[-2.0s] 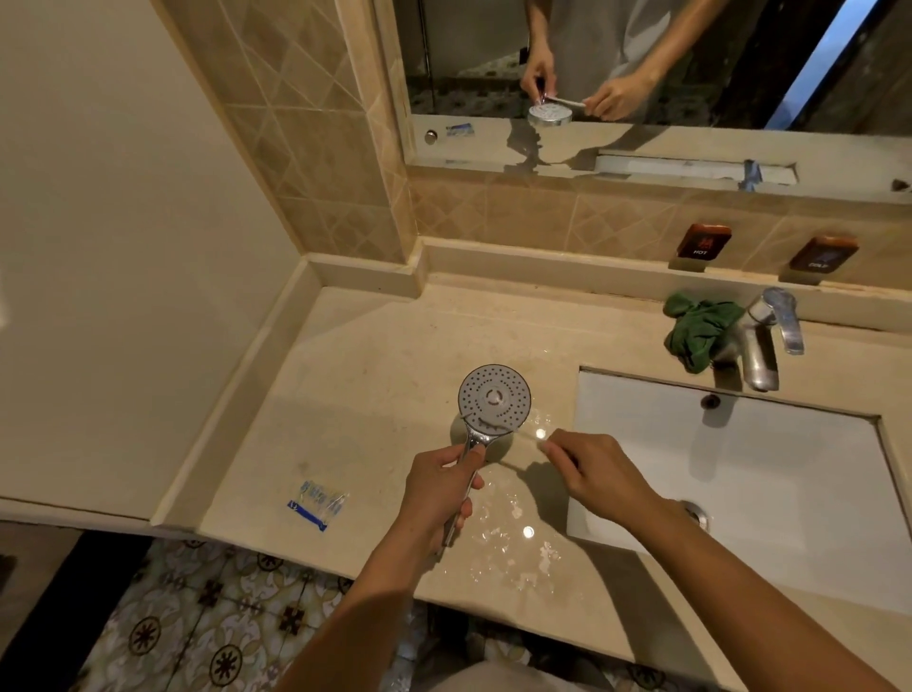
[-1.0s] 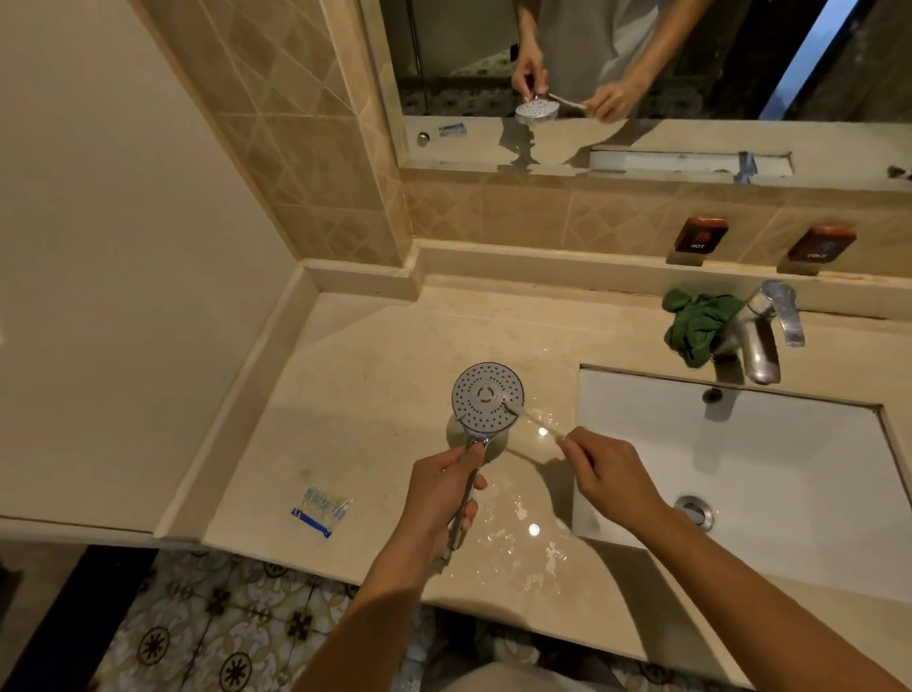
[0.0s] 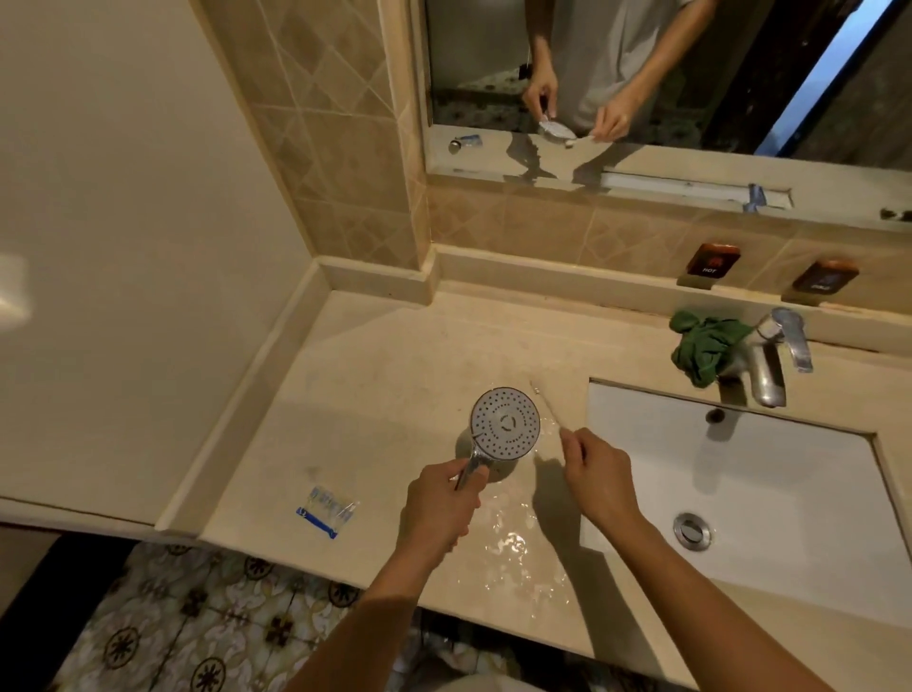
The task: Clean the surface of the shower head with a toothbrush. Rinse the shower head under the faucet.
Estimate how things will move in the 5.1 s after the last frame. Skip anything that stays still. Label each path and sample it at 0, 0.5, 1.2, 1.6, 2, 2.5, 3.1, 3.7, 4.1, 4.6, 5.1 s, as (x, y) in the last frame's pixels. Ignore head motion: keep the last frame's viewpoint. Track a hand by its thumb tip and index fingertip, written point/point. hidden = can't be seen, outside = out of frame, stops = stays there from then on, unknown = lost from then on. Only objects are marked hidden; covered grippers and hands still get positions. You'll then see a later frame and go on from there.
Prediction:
chrome handheld shower head: (493, 447) (447, 433) (385, 437) (416, 435) (522, 428) (679, 451) (701, 455) (691, 454) (695, 460) (688, 464) (724, 452)
toothbrush with dark bristles: (557, 419) (543, 414) (507, 444) (505, 445) (507, 447) stops
left hand: (483, 464)/(483, 467) (435, 448)/(437, 449) (377, 448)/(381, 451) (409, 446)/(417, 453) (513, 449)/(523, 459) (669, 469)/(680, 471) (696, 476)/(706, 489) (686, 476)/(698, 484) (689, 479)/(701, 487) (682, 483)/(692, 492) (719, 468)/(726, 481)
right hand: (562, 434)/(559, 459) (544, 431)/(541, 454) (510, 457)/(514, 462) (509, 457)/(513, 460) (626, 402)/(617, 410) (818, 341)/(781, 376) (780, 339)/(776, 354) (786, 338)/(780, 344) (781, 334)/(776, 339) (785, 327)/(779, 337) (809, 418)/(790, 433)

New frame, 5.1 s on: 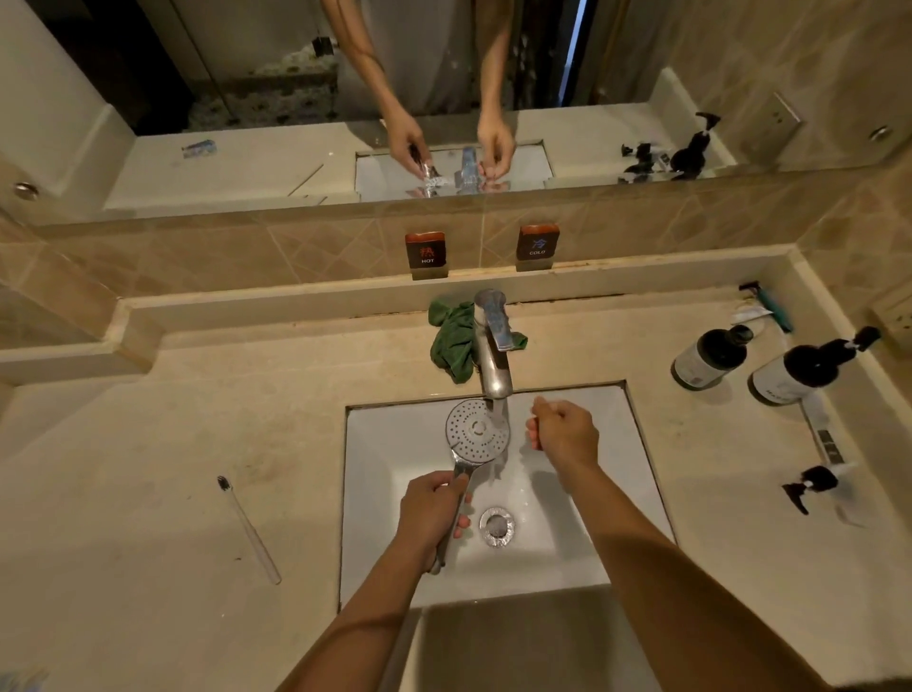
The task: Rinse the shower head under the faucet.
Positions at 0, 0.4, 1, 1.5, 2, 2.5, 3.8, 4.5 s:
chrome handheld shower head: (467, 458) (497, 455) (486, 465) (461, 453) (501, 457) (471, 455) (469, 462) (432, 402)
left hand: (464, 478)/(472, 490) (499, 473)/(509, 487) (488, 472)/(497, 498) (451, 468)/(457, 458) (489, 462)/(500, 459) (454, 466)/(465, 461) (456, 485)/(461, 486) (428, 433)/(440, 420)
right hand: (540, 397)/(530, 415) (513, 438)/(510, 470) (486, 478)/(492, 496) (458, 465)/(446, 463) (497, 467)/(494, 489) (439, 482)/(447, 480) (493, 326)/(483, 338) (457, 428)/(458, 438)

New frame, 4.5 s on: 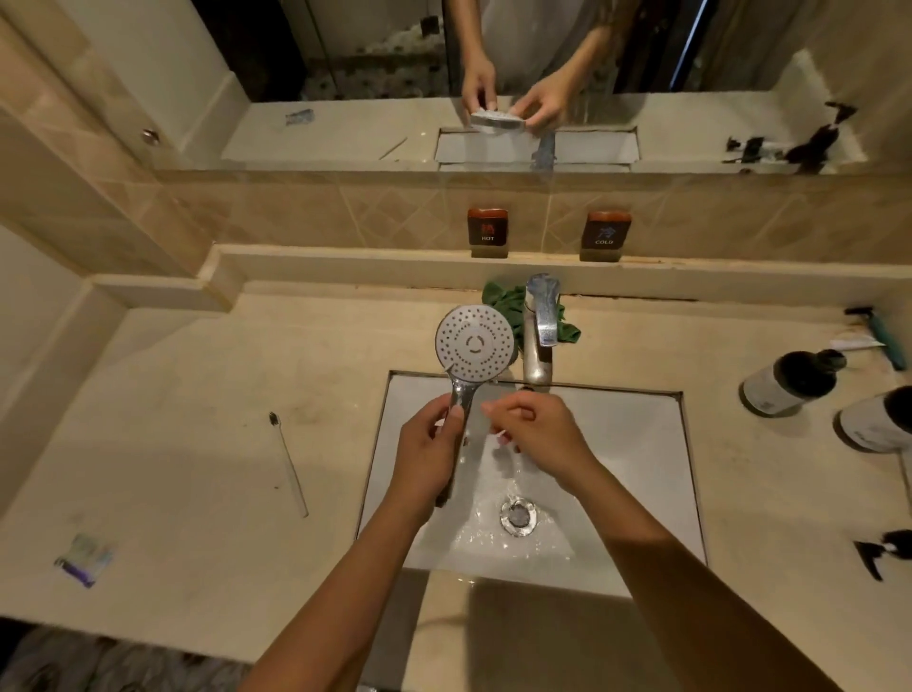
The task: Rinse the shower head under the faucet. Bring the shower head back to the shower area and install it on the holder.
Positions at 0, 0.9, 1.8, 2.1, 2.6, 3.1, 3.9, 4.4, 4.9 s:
chrome handheld shower head: (466, 375) (516, 298) outside outside hidden hidden hidden hidden hidden
left hand: (457, 405)/(471, 394) (496, 342)/(515, 319) outside outside unknown
right hand: (486, 405)/(487, 415) (496, 373)/(496, 347) outside outside unknown

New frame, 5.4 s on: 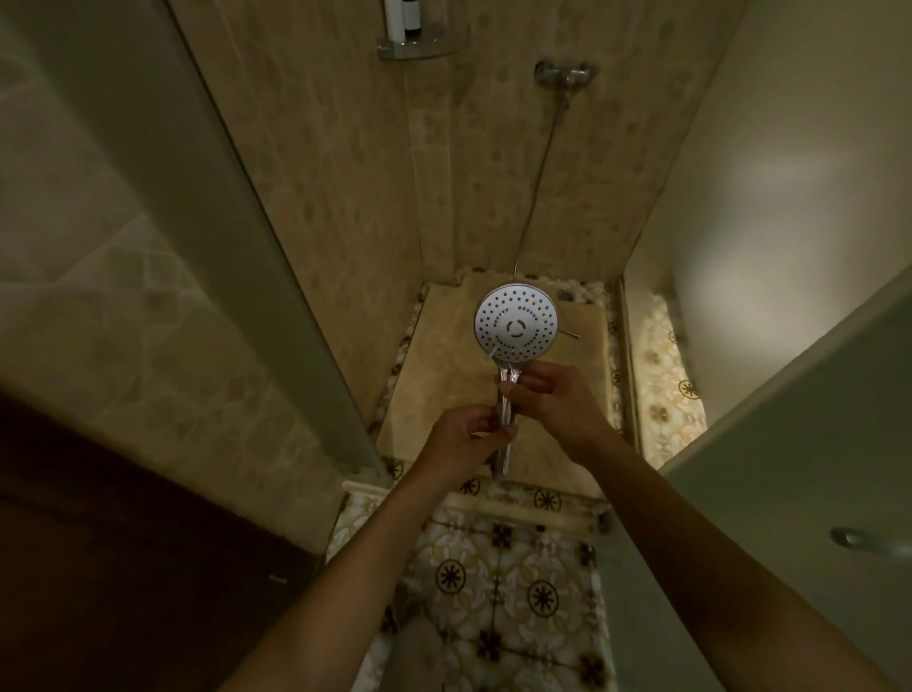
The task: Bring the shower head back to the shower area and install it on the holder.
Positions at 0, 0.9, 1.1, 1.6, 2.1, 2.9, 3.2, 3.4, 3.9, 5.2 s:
chrome handheld shower head: (510, 360) (469, 206) (483, 191) (576, 145) (642, 130) (642, 214) (615, 282) (603, 310) (608, 317) (705, 15)
metal shower hose: (532, 208) (532, 208) (532, 208) (532, 208) (532, 208) (532, 208) (532, 208) (532, 208) (530, 268) (577, 136)
left hand: (512, 423)/(512, 417) (466, 253)/(469, 252) (478, 237)/(482, 234) (564, 186)/(567, 186) (621, 168)/(626, 162) (595, 233)/(594, 237) (583, 295)/(580, 298) (576, 320)/(574, 322) (580, 328)/(577, 329) (655, 72)/(657, 73)
right hand: (506, 387)/(500, 366) (464, 220)/(462, 208) (480, 207)/(479, 197) (570, 147)/(569, 146) (636, 135)/(639, 125) (631, 221)/(638, 213) (606, 287)/(612, 279) (597, 315)/(602, 307) (602, 322)/(606, 315) (689, 28)/(695, 19)

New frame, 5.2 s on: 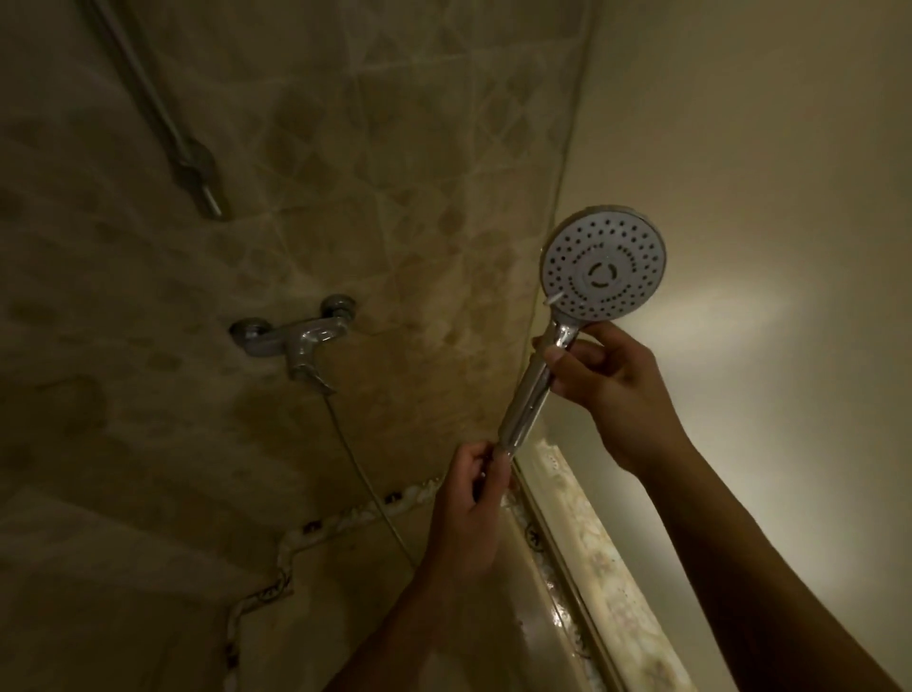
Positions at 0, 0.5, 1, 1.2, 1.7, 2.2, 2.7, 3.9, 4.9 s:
chrome handheld shower head: (571, 317) (568, 309) (575, 305) (570, 299) (550, 303) (545, 312) (559, 308) (528, 300) (516, 298)
metal shower hose: (378, 502) (395, 499) (391, 536) (389, 532) (392, 513) (379, 532) (384, 521) stops
left hand: (507, 455)/(514, 457) (531, 473)/(551, 478) (526, 481)/(554, 498) (524, 480)/(548, 485) (516, 476)/(537, 486) (510, 489)/(525, 486) (500, 487)/(516, 482) (506, 481)/(521, 470) (507, 475)/(520, 466)
right hand: (549, 355)/(549, 321) (531, 367)/(553, 325) (559, 351)/(542, 326) (547, 357)/(556, 331) (543, 374)/(532, 327) (526, 405)/(513, 357) (524, 424)/(506, 380) (495, 412)/(491, 373) (497, 388)/(485, 366)

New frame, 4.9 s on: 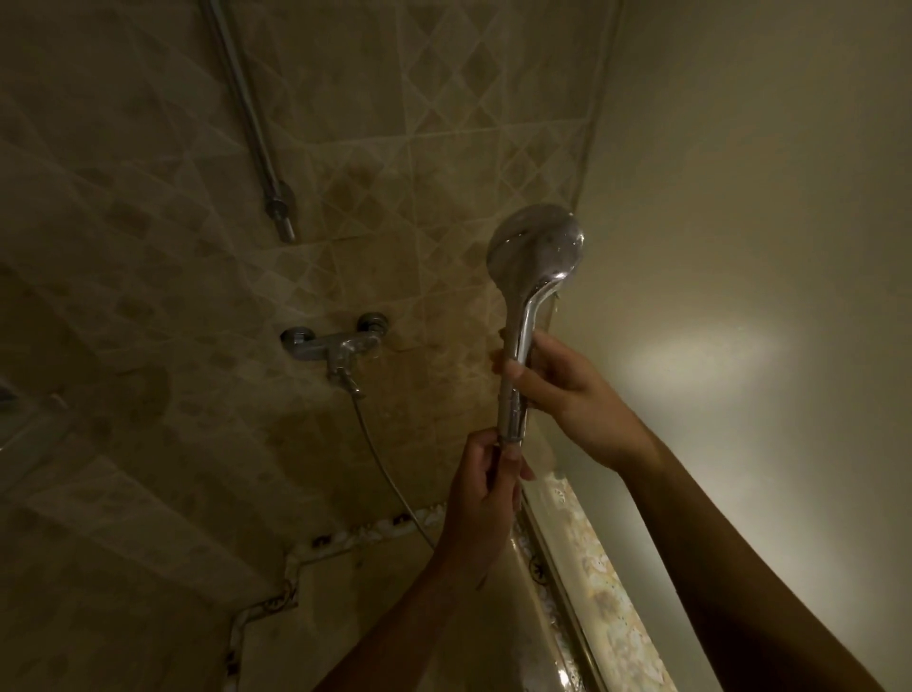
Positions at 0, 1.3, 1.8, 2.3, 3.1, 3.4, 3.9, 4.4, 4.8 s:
chrome handheld shower head: (524, 302) (510, 307) (521, 311) (510, 310) (517, 307) (527, 303) (527, 311) (504, 259) (424, 276)
metal shower hose: (403, 501) (397, 501) (394, 510) (401, 506) (464, 597) (466, 606) (397, 513) (476, 578) (424, 542)
left hand: (512, 446)/(522, 438) (499, 448)/(504, 443) (505, 454)/(506, 453) (513, 457)/(510, 457) (504, 464)/(523, 458) (518, 465)/(524, 483) (511, 458)/(514, 475) (498, 396)/(503, 395) (432, 359)/(436, 346)
right hand: (507, 367)/(499, 354) (480, 386)/(493, 364) (485, 391)/(509, 365) (484, 373)/(496, 362) (509, 371)/(490, 341) (513, 355)/(498, 332) (499, 354)/(512, 330) (473, 306)/(499, 274) (407, 307)/(413, 284)

